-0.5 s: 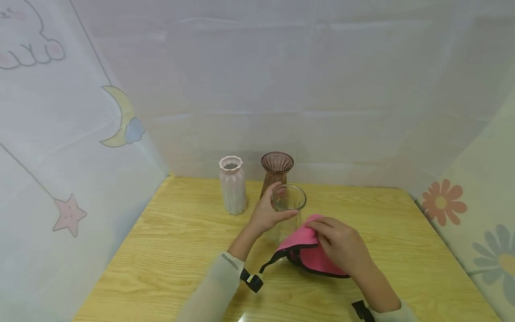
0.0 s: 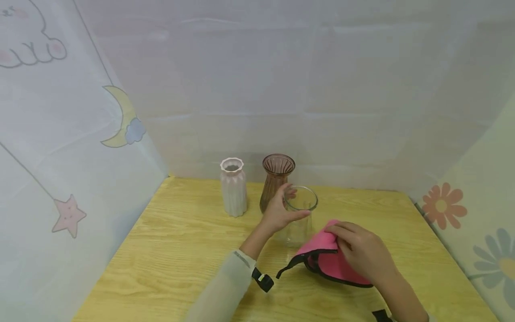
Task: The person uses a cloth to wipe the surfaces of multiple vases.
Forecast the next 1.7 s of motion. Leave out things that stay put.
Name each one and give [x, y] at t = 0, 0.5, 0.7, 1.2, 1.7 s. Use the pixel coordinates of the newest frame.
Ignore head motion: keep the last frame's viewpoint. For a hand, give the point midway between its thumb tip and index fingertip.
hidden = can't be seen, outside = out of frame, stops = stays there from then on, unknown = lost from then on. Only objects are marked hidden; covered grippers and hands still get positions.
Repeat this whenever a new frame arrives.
clear glass vase: [299, 218] [306, 212] [309, 210] [315, 205] [316, 201]
pink cloth with black trim: [330, 257] [352, 261] [365, 267] [404, 290] [371, 264]
left hand: [306, 196] [316, 191] [319, 188] [325, 183] [327, 180]
right hand: [338, 234] [359, 237] [366, 238] [400, 260] [371, 238]

